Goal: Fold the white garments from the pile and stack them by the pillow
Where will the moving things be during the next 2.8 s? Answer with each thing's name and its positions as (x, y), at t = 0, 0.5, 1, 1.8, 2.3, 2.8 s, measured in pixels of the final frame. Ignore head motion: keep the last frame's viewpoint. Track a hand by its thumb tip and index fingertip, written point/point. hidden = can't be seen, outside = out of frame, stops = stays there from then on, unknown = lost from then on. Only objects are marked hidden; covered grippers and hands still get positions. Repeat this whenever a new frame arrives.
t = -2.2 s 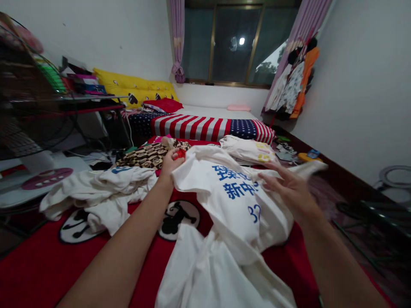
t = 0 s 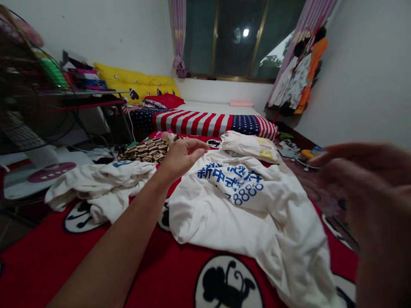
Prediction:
white T-shirt with blue Chinese print: (243, 204) (241, 197) (234, 217) (235, 218) (231, 221) (223, 235)
left hand: (207, 151)/(210, 150) (208, 149)/(210, 149) (204, 146)/(205, 146) (188, 192)/(179, 202) (177, 186)/(173, 188) (159, 210)/(161, 203)
right hand: (295, 175)/(290, 163) (229, 217)/(225, 218) (215, 272)/(200, 253) (300, 201)/(297, 201) (317, 233)/(304, 227) (315, 234)/(312, 237)

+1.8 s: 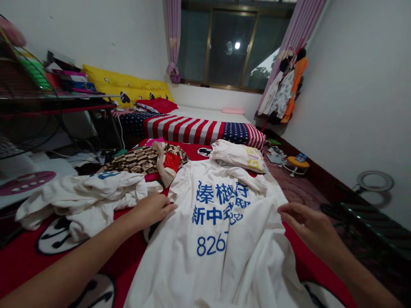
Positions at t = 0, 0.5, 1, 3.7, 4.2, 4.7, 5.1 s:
white T-shirt with blue Chinese print: (222, 231) (217, 235) (209, 250) (225, 240) (225, 244) (225, 249) (225, 241)
left hand: (176, 205)/(167, 215) (164, 201)/(160, 202) (145, 227)/(147, 219) outside/(144, 304) unknown
right hand: (280, 213)/(278, 213) (295, 243)/(284, 237) (293, 245)/(290, 247) unknown

